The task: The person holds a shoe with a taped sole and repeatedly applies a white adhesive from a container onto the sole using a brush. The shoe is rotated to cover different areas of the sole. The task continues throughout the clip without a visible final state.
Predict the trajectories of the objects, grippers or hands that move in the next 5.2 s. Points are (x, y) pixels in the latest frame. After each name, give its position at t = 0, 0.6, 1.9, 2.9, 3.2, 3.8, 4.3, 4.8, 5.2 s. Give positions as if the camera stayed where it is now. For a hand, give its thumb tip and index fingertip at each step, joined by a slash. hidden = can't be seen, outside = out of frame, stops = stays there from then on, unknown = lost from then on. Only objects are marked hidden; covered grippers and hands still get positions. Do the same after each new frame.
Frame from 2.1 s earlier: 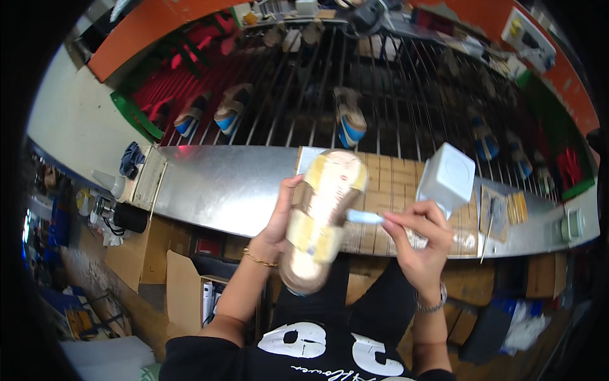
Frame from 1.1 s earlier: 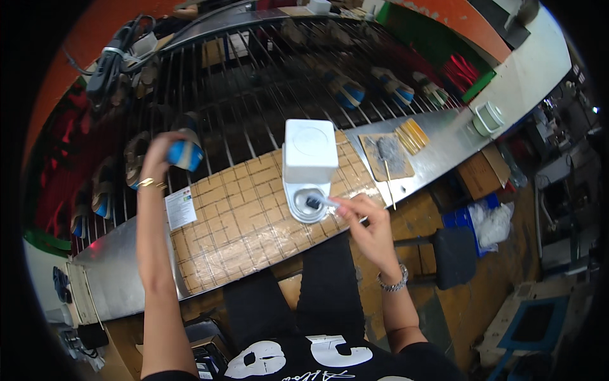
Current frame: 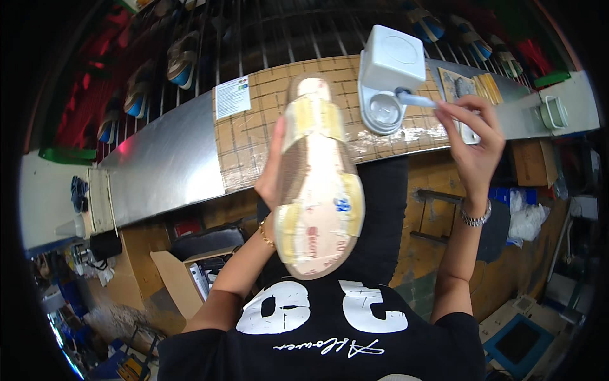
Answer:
cream-strapped sandal on blue last: (318, 179) (357, 175) (335, 158) (310, 152) (313, 156) (322, 161) (311, 148) (302, 159) (295, 169)
white glue brush with black bristles: (422, 101) (406, 102) (389, 140) (359, 204) (360, 189) (368, 236) (349, 242) (339, 261) (354, 246)
left hand: (325, 163)/(279, 116) (338, 182)/(319, 130) (332, 174)/(298, 111) (306, 127)/(232, 94) (293, 124)/(235, 91) (300, 132)/(246, 90) (292, 126)/(248, 85) (294, 134)/(265, 88) (299, 143)/(282, 102)
right hand: (438, 116)/(440, 100) (432, 115)/(434, 94) (418, 153)/(419, 129) (390, 198)/(382, 181) (389, 189)/(384, 170) (396, 241)/(390, 227) (376, 243)/(371, 230) (364, 249)/(345, 245) (380, 236)/(369, 227)

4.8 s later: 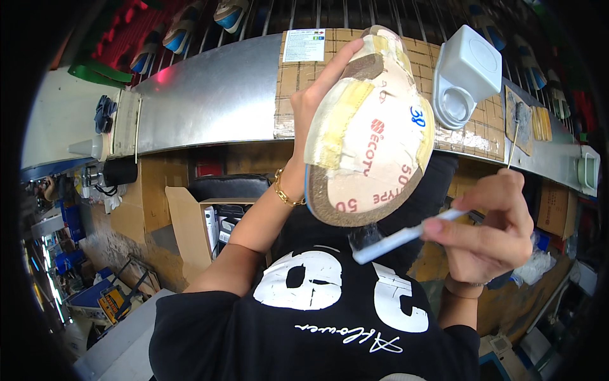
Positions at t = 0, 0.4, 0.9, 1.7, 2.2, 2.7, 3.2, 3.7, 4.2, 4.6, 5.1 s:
cream-strapped sandal on blue last: (371, 124) (363, 132) (330, 89) (388, 129) (421, 139) (421, 141) (402, 138) (405, 146) (396, 138) (380, 127) (364, 108)
white glue brush with black bristles: (404, 236) (416, 226) (489, 123) (497, 109) (468, 111) (450, 166) (449, 139) (445, 143) (436, 180) (433, 210) (412, 246)
left hand: (374, 95)/(357, 41) (377, 106)/(372, 60) (295, 102)/(329, 70) (342, 89)/(388, 103) (389, 148)/(411, 131) (379, 111)/(426, 121) (345, 52)/(415, 65) (347, 52)/(419, 69) (323, 51)/(406, 55) (311, 42)/(388, 44) (303, 34)/(376, 40)
right hand: (427, 231)/(422, 220) (440, 222)/(440, 210) (502, 144)/(501, 133) (506, 127)/(515, 114) (490, 131)/(500, 114) (469, 173)/(479, 155) (464, 141)/(469, 123) (467, 150)/(475, 134) (458, 185)/(461, 161) (445, 219)/(459, 187) (427, 243)/(433, 225)

